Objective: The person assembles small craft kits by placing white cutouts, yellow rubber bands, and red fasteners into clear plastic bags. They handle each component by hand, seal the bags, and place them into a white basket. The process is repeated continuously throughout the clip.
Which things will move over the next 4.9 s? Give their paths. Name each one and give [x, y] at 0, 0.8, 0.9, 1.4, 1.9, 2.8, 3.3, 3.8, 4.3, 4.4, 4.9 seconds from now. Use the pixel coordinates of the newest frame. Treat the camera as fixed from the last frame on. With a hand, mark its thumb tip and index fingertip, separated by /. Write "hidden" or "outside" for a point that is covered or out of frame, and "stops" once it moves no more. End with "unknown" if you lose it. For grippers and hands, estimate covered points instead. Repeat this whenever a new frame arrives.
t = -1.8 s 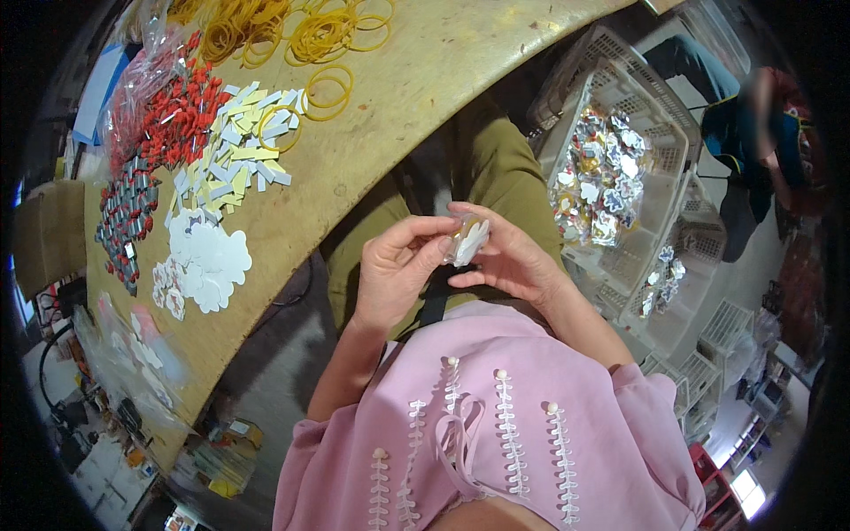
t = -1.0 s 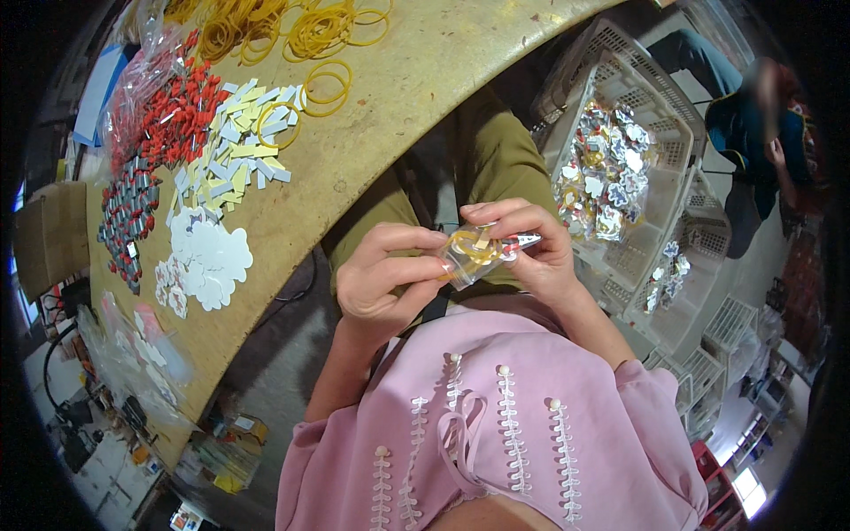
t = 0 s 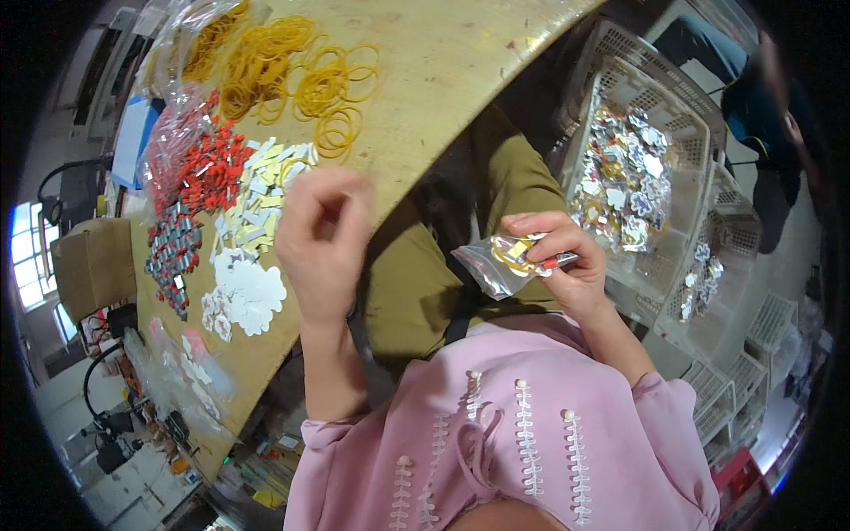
small clear bag of craft parts: [510, 262] [476, 285] [474, 286] [488, 277] [492, 280] [496, 251] [445, 199] [440, 193] [455, 201] [444, 197] [431, 217]
yellow rubber band: hidden hidden hidden [461, 279] [462, 296] [441, 260] [389, 189] [355, 158] [373, 99] stops
left hand: [362, 194]/[359, 179] [448, 292]/[444, 280] [445, 295]/[440, 283] [433, 289]/[430, 283] [445, 298]/[450, 295] [391, 260]/[405, 255] [351, 195]/[354, 182] [274, 154]/[284, 137] [408, 215]/[401, 203] [396, 211]/[392, 204] [401, 226]/[395, 225]
right hand: [531, 262]/[531, 260] [502, 287]/[481, 284] [504, 285]/[482, 280] [513, 278]/[505, 272] [496, 282]/[495, 273] [495, 273]/[482, 239] [458, 223]/[430, 182] [459, 216]/[438, 178] [452, 227]/[431, 162] [471, 215]/[460, 125] [462, 216]/[451, 169]

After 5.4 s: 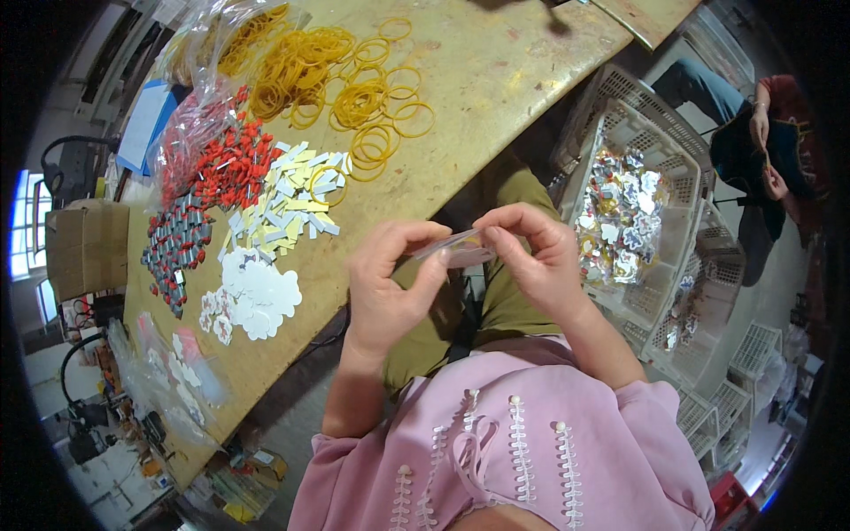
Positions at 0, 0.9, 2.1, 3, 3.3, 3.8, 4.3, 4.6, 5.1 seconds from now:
small clear bag of craft parts: [458, 248] [640, 248] hidden hidden hidden hidden hidden hidden hidden
large bunch of yellow rubber bands: [296, 70] [296, 70] [296, 70] [317, 53] [307, 51] [258, 38] [264, 31] hidden hidden
small bunch of yellow rubber bands: [357, 104] [357, 104] [357, 104] [357, 104] [357, 104] [357, 104] [357, 104] [357, 104] [389, 75]
left hand: [444, 250]/[437, 242] [483, 294]/[481, 294] [463, 284]/[469, 264] [321, 78]/[326, 44] [302, 71]/[311, 46] [239, 19]/[235, 20] [317, 96]/[291, 50] [319, 74]/[300, 50] [402, 91]/[389, 60]
right hand: [485, 237]/[483, 233] [660, 250]/[656, 246] [665, 241]/[660, 233] [566, 128]/[555, 113] [551, 116]/[539, 106] [574, 135]/[561, 124] [558, 169]/[548, 154] [539, 191]/[528, 178] [515, 190]/[502, 183]

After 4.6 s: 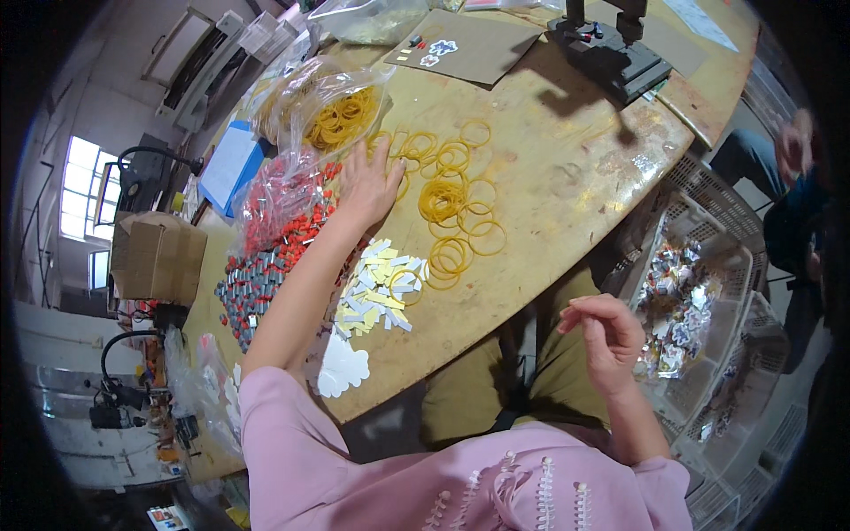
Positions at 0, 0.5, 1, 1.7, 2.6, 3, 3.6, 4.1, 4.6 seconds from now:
small bunch of yellow rubber bands: [441, 200] [465, 186] [475, 197] [340, 117] hidden hidden hidden hidden hidden
handful of yellow rubber bands: hidden hidden hidden [434, 235] [469, 168] [462, 171] [467, 162] [502, 166] [400, 158]
yellow rubber band: hidden [569, 166] [569, 166] [569, 166] [569, 166] [565, 166] hidden hidden [530, 202]
left hand: [401, 166]/[383, 136] [476, 199]/[465, 165] [471, 198]/[472, 185] [359, 149]/[361, 129] [450, 153]/[449, 141] [430, 211]/[414, 202] [455, 174]/[430, 123] [506, 186]/[499, 166] [401, 124]/[403, 131]
right hand: [584, 317]/[575, 307] [564, 313]/[552, 308] [555, 323]/[545, 318] [569, 313]/[559, 306] [490, 222]/[487, 203] [556, 223]/[564, 187] [539, 185]/[530, 170] [546, 186]/[538, 175] [548, 189]/[538, 180]

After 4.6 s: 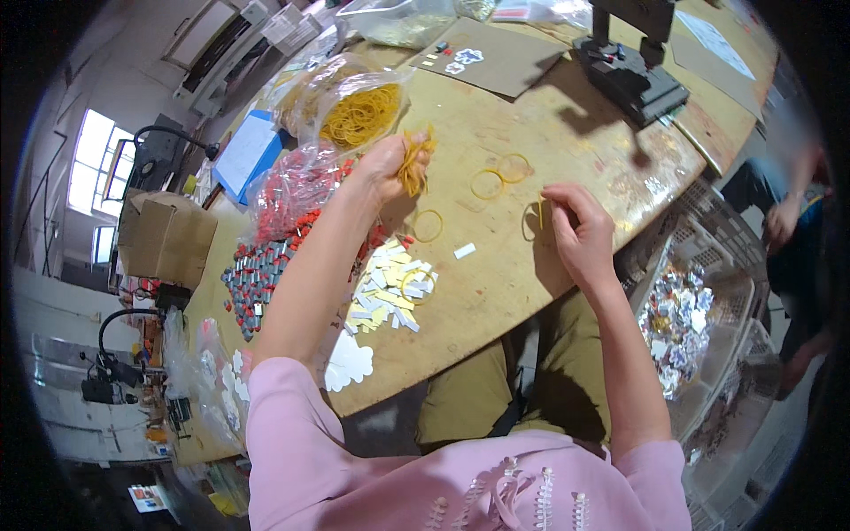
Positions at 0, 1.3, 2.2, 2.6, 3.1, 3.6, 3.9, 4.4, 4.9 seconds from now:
small clear bag of craft parts: hidden hidden hidden hidden [664, 379] [657, 384] [590, 388] [532, 406] [544, 400]
handful of yellow rubber bands: [416, 162] [359, 118] hidden hidden hidden hidden hidden hidden hidden
yellow rubber band: [541, 215] [517, 215] stops
left hand: [418, 129]/[420, 136] [394, 190]/[395, 187] [434, 193]/[433, 187] [410, 289]/[411, 281] [466, 395]/[481, 391] [552, 398]/[567, 382] [581, 385]/[596, 368] [542, 395]/[538, 389] [544, 415]/[536, 403]
right hand: [559, 203]/[550, 195] [559, 198]/[551, 190] [557, 196]/[546, 188] [542, 215]/[535, 201] [657, 377]/[663, 387] [664, 366]/[657, 370] [619, 376]/[612, 386] [556, 403]/[555, 410] [549, 397]/[547, 405]

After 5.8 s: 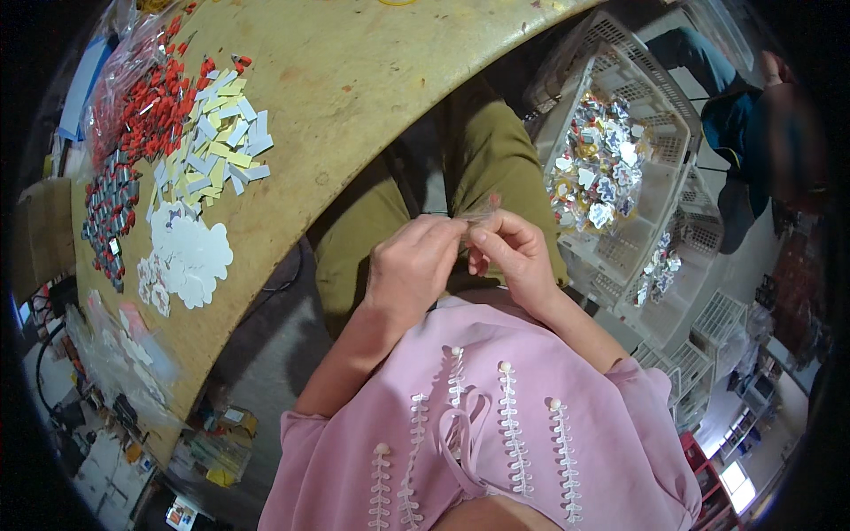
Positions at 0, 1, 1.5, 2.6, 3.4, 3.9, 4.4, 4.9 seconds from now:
small clear bag of craft parts: [475, 216] [464, 221] [462, 214] [429, 114] [419, 100] [426, 100] [428, 99] [410, 113]
yellow rubber bands: hidden [462, 219] [431, 210] [348, 80] [287, 48] [266, 35] [318, 14] [318, 14]
left hand: [452, 238]/[460, 223] [436, 250]/[430, 227] [418, 224]/[415, 214] [324, 65]/[326, 55] [257, 17]/[282, 12] [247, 7]/[266, 3] [363, 85]/[359, 50] [353, 119]/[334, 78]
right hand: [480, 233]/[476, 248] [484, 219]/[470, 209] [482, 211]/[472, 201] [450, 114]/[425, 99] [437, 101]/[413, 88] [445, 96]/[417, 81] [458, 103]/[433, 79] [456, 125]/[433, 93]

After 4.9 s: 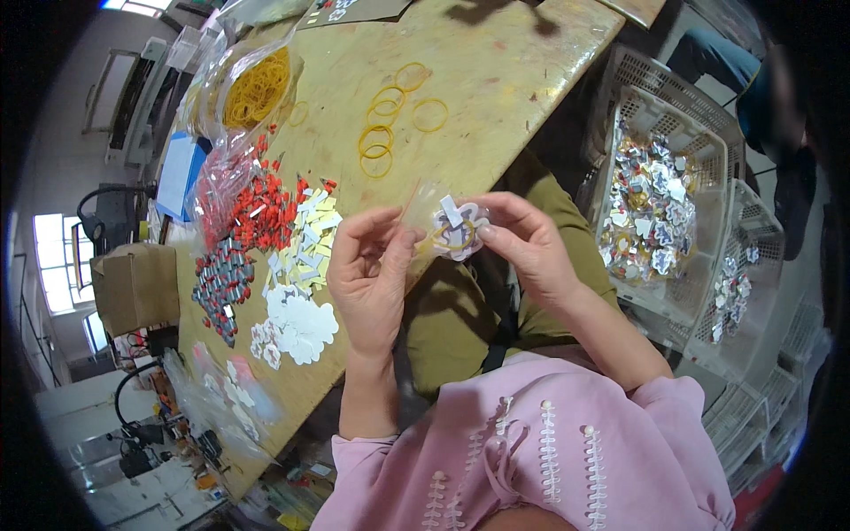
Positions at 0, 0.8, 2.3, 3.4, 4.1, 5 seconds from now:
white plastic basket of kits: [657, 206] [657, 206] [643, 246] [652, 235] stops
left hand: [411, 234]/[393, 207] [459, 292]/[456, 293] [507, 310]/[510, 312] [496, 320]/[495, 322] stops
right hand: [482, 226]/[465, 204] [478, 293]/[482, 286] [665, 303]/[673, 309] [681, 301]/[681, 302] [695, 311]/[693, 316] [700, 317]/[696, 317]

